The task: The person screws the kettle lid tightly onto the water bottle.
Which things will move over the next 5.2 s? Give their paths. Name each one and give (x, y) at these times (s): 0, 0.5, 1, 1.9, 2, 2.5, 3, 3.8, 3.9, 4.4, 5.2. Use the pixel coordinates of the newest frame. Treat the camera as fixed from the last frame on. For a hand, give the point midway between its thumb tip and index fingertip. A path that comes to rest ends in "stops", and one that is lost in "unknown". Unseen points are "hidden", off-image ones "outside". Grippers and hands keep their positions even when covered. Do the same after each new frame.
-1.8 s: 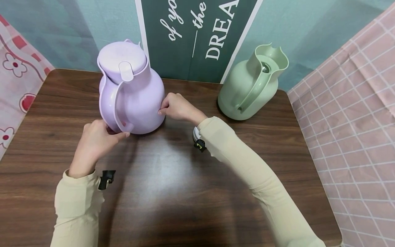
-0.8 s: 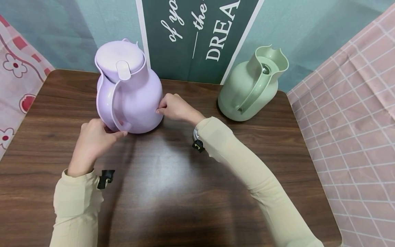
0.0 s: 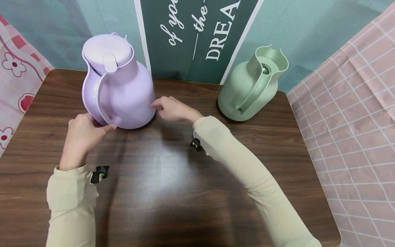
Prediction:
purple thermos kettle: (119, 86) (114, 84) (111, 81) stops
left hand: (110, 125) (105, 121) (102, 118) (102, 118) (101, 118) (101, 117) (101, 117) (103, 115) (103, 116) (111, 123) (136, 130)
right hand: (158, 108) (151, 108) (146, 108) (144, 102) (144, 101) (143, 103) (144, 103) (152, 104) (155, 106) (172, 111) (205, 116)

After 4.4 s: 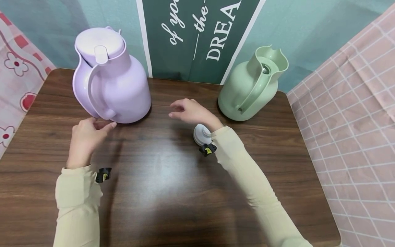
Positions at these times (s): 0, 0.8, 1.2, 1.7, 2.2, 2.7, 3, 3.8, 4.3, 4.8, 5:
left hand: (112, 122) (137, 129) (148, 132) (157, 134) (166, 136) (173, 137) stops
right hand: (173, 111) (206, 116) (223, 120) (242, 120) (247, 105) (245, 101) (244, 100) (244, 99) (244, 100) (244, 102) (245, 103)

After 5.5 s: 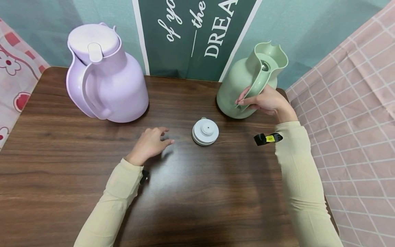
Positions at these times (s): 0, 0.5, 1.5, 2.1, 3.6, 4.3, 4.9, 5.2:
green thermos kettle: (249, 83) (249, 83) (248, 83) (248, 83) (245, 83) (232, 82) (213, 81) (205, 80)
left hand: (173, 134) (176, 127) (192, 111) (203, 106) (199, 103) (197, 104) (192, 102) (188, 99)
right hand: (244, 101) (243, 101) (243, 101) (243, 101) (240, 102) (228, 104) (211, 106) (203, 108)

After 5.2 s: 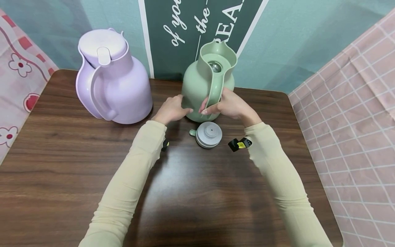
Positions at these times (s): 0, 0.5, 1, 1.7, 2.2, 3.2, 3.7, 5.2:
green thermos kettle: (208, 84) (198, 85) (191, 88) (182, 93) (177, 99) (173, 109) (170, 113) (170, 113)
left hand: (191, 102) (181, 99) (176, 103) (166, 112) (161, 118) (156, 128) (154, 131) (154, 147)
right hand: (206, 111) (197, 114) (192, 119) (182, 130) (176, 138) (171, 154) (168, 160) (184, 155)

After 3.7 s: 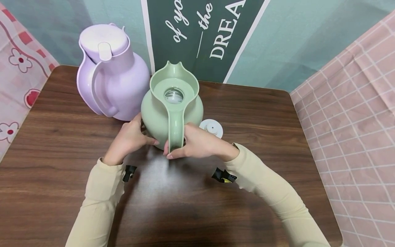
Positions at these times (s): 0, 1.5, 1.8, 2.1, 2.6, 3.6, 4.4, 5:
left hand: (156, 128) (156, 144) (167, 150) (174, 154) (176, 156) (177, 160) stops
right hand: (169, 157) (186, 153) (195, 145) (204, 139) (216, 132) (224, 130) (226, 128) (227, 130)

